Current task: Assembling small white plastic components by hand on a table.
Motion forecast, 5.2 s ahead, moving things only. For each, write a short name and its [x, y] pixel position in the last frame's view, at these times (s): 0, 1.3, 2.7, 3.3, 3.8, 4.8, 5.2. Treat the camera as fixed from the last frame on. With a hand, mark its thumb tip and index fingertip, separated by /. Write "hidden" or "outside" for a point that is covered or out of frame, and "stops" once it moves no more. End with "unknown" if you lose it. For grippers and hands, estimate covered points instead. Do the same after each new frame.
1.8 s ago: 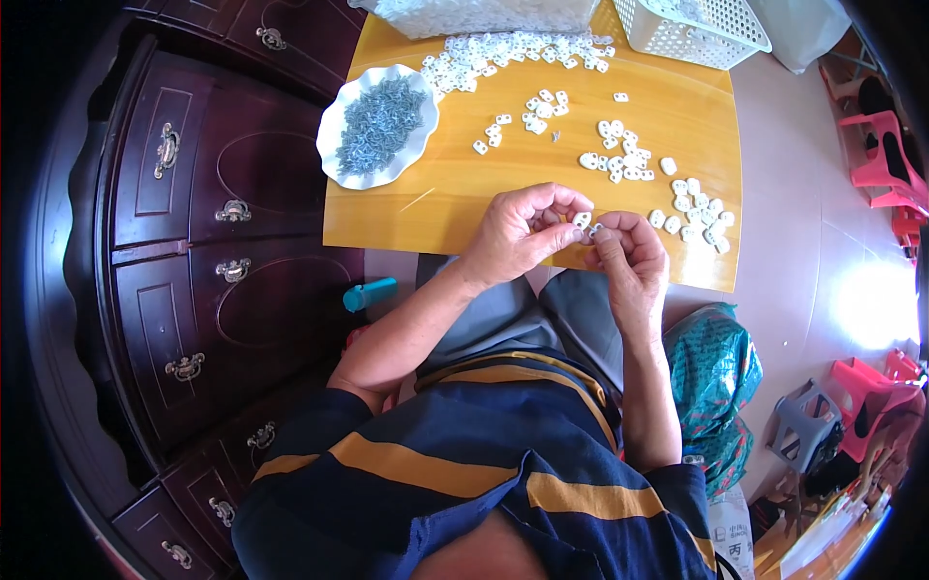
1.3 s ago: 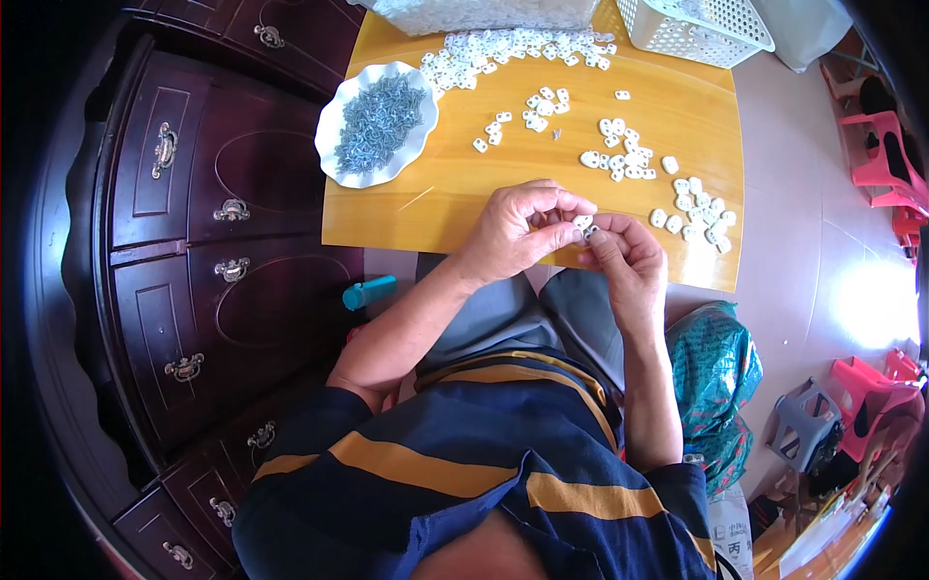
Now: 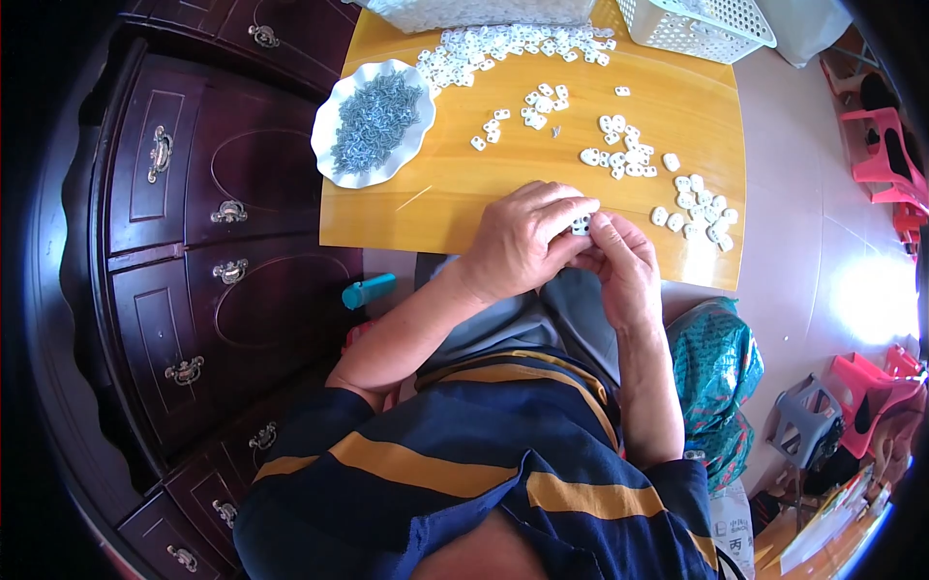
small metal springs: [556, 130] [556, 130] [556, 130] hidden hidden hidden [544, 226]
left hand: [586, 234]/[591, 205] [585, 233]/[592, 209] [576, 243]/[578, 229] [554, 229]/[559, 222] [555, 230]/[560, 223] [533, 212]/[533, 200] [540, 230]/[543, 222]
right hand: [603, 216]/[579, 219] [600, 219]/[578, 226] [691, 192]/[684, 200] [560, 130]/[574, 133] [562, 131]/[574, 130] [544, 196]/[554, 200] [548, 222]/[560, 218]

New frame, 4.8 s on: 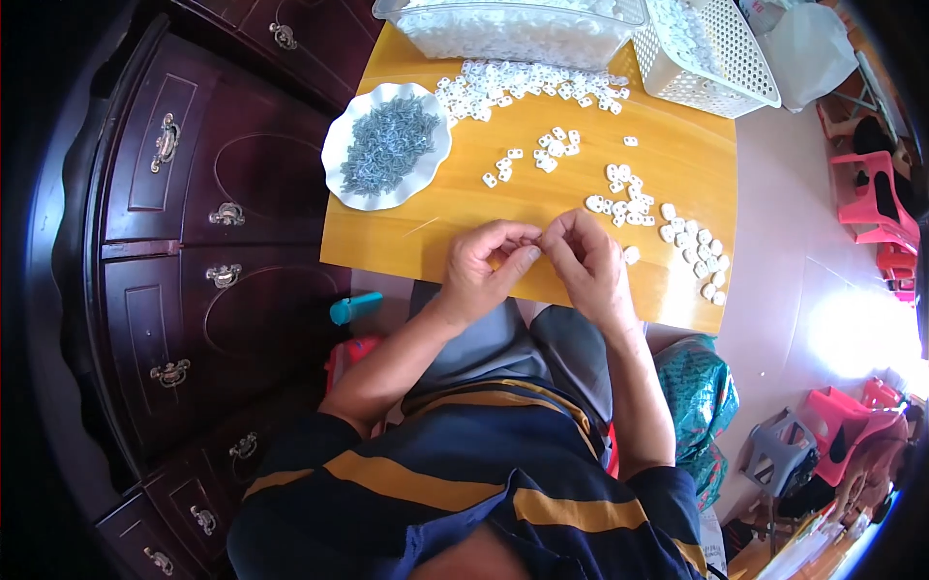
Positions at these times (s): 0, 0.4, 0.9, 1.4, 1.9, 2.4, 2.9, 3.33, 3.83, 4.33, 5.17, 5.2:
small metal springs: hidden [547, 268] [546, 260] [543, 259] [540, 257] [539, 253] hidden hidden hidden hidden [534, 250] [534, 251]
small white plastic insert: hidden hidden hidden hidden hidden hidden hidden hidden [574, 154] [540, 191] hidden hidden
left hand: [535, 251]/[536, 239] [541, 269]/[544, 262] [538, 260]/[539, 259] [536, 256]/[533, 260] [537, 260]/[531, 261] [534, 257]/[527, 258] [533, 256]/[529, 258] [538, 260]/[533, 260] [541, 261]/[536, 258] [541, 259]/[538, 257] [532, 254]/[529, 254] [533, 255]/[529, 254]
right hand: [548, 237]/[556, 242] [551, 263]/[561, 259] [550, 261]/[563, 261] [551, 264]/[562, 266] [550, 259]/[563, 257] [554, 254]/[566, 250] [627, 225]/[630, 224] [596, 155]/[594, 148] [564, 153]/[570, 145] [546, 193]/[548, 183] [558, 227]/[562, 225] [558, 229]/[561, 229]

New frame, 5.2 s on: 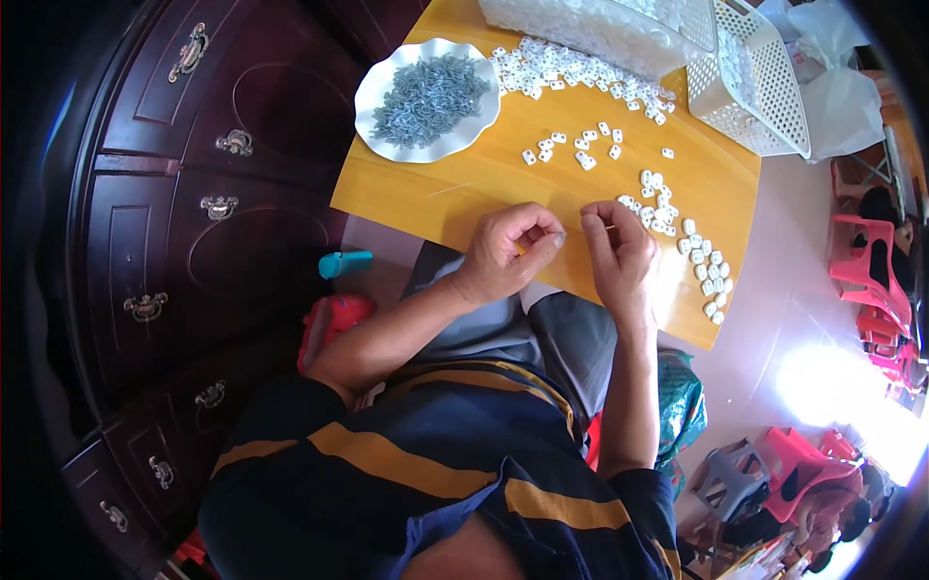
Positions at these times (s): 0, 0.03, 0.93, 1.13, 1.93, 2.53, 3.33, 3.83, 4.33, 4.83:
small white plastic insert: hidden hidden [569, 238] [572, 241] [565, 243] [560, 243] [567, 242] [585, 243] [584, 247] [613, 232]
white plastic two-hole housing: hidden hidden hidden hidden hidden hidden [540, 224] [537, 221] [546, 237] [578, 274]
left hand: [557, 239]/[554, 238] [558, 240]/[554, 239] [556, 235]/[553, 234] [555, 236]/[551, 235] [549, 242]/[549, 237] [550, 241]/[543, 239] [532, 228]/[539, 216] [533, 229]/[540, 214] [545, 239]/[543, 232] [574, 277]/[579, 266]
right hand: [589, 218]/[591, 217] [588, 220]/[590, 220] [578, 238]/[572, 235] [579, 241]/[574, 233] [571, 243]/[573, 236] [567, 244]/[569, 242] [574, 242]/[574, 240] [593, 245]/[592, 230] [593, 249]/[591, 236] [620, 237]/[616, 225]

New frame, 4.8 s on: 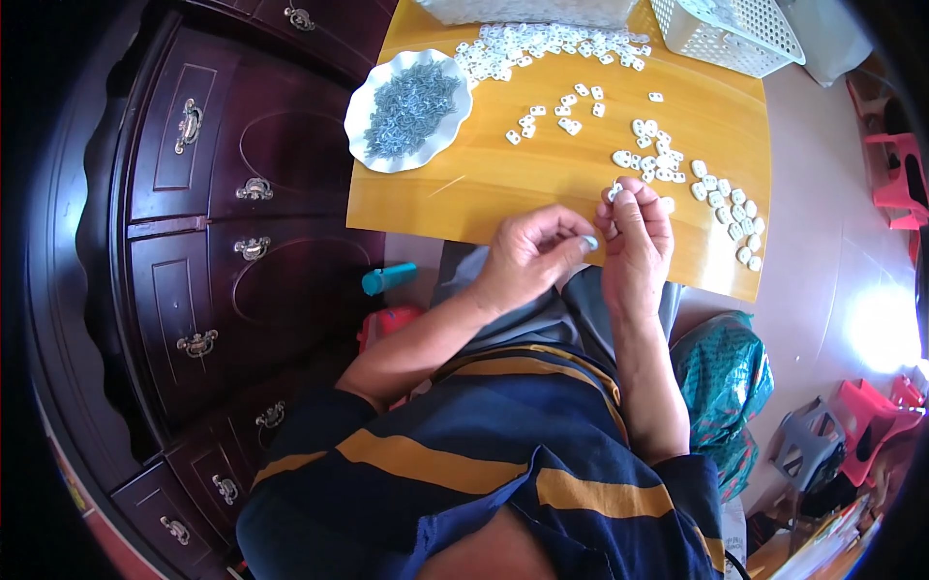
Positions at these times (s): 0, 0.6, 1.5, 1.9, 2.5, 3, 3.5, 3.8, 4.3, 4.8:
small white plastic insert: [614, 191] [614, 190] [578, 214] [576, 216] [571, 219] [574, 216] [571, 218] [574, 220] [612, 240] [642, 240]
white plastic two-hole housing: [589, 242] [582, 242] [561, 205] [567, 213] [568, 216] [572, 209] [570, 214] [573, 218] [611, 238] [644, 237]
left hand: [585, 246]/[589, 234] [580, 253]/[589, 234] [562, 218]/[564, 192] [566, 224]/[570, 203] [574, 235]/[584, 200] [574, 221]/[581, 188] [573, 223]/[579, 194] [577, 224]/[583, 198] [615, 247]/[623, 219] [627, 260]/[634, 218]
right hand: [622, 195]/[617, 184] [628, 192]/[622, 182] [587, 214]/[585, 204] [582, 217]/[581, 209] [581, 214]/[568, 214] [594, 203]/[572, 205] [591, 205]/[570, 212] [593, 208]/[573, 217] [634, 232]/[607, 234] [656, 233]/[636, 237]

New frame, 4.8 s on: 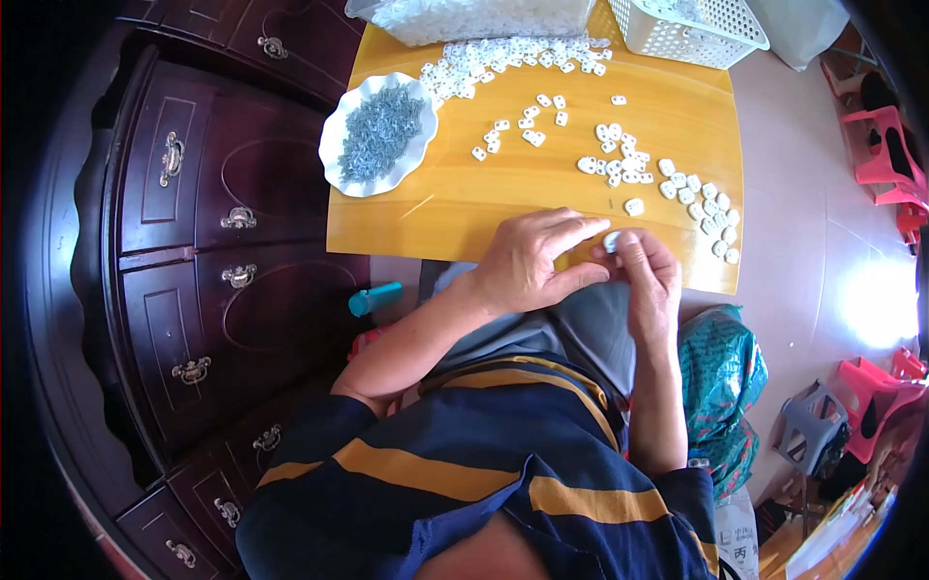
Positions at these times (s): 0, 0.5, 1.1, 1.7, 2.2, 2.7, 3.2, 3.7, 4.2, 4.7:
white plastic two-hole housing: [613, 241] [678, 232] hidden hidden hidden [677, 229] stops
small white plastic insert: hidden hidden hidden hidden [617, 213] [589, 228] stops
left hand: [598, 265]/[601, 223] [594, 214]/[615, 182] [587, 215]/[608, 188] [576, 205]/[579, 201] [567, 203]/[563, 202] [565, 219]/[573, 209] [567, 221]/[572, 203] [566, 222]/[571, 204] [570, 221]/[579, 199] [572, 216]/[578, 199]
right hand: [626, 235]/[607, 242] [686, 227]/[693, 237] [656, 180]/[656, 172] [649, 179]/[657, 179] [619, 216]/[620, 211] [595, 229]/[590, 218] [589, 230]/[594, 221] stops

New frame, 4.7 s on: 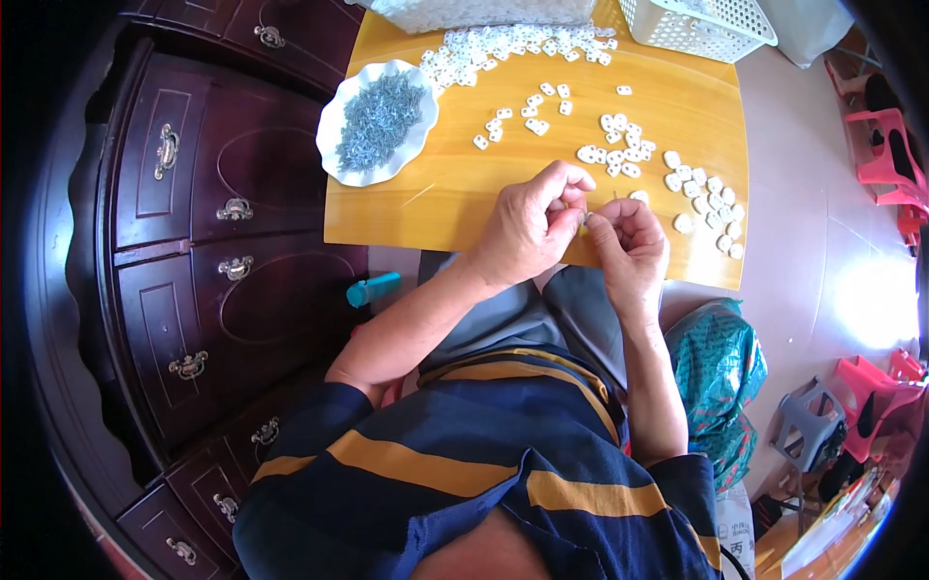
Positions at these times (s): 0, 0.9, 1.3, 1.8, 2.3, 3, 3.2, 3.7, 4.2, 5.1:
small white plastic insert: [586, 217] [627, 228] [621, 222] [618, 223] [623, 212] [632, 307] [604, 334] [568, 345] [563, 345] [559, 346]
white plastic two-hole housing: hidden [610, 155] [599, 142] [585, 126] [570, 110] [544, 270] [540, 310] [544, 336] [552, 340] [554, 343]
left hand: [576, 207]/[582, 190] [611, 162]/[606, 152] [615, 154]/[608, 148] [616, 148]/[607, 145] [581, 123]/[576, 121] [545, 283]/[550, 265] [542, 320]/[543, 303] [543, 346]/[549, 329] [551, 349]/[559, 333] [554, 355]/[568, 338]
right hand: [591, 219]/[599, 216] [636, 229]/[643, 229] [628, 225]/[635, 224] [623, 224]/[630, 224] [627, 213]/[633, 215] [633, 308]/[640, 311] [613, 334]/[620, 332] [578, 344]/[584, 341] [569, 345]/[576, 343] [565, 343]/[572, 339]

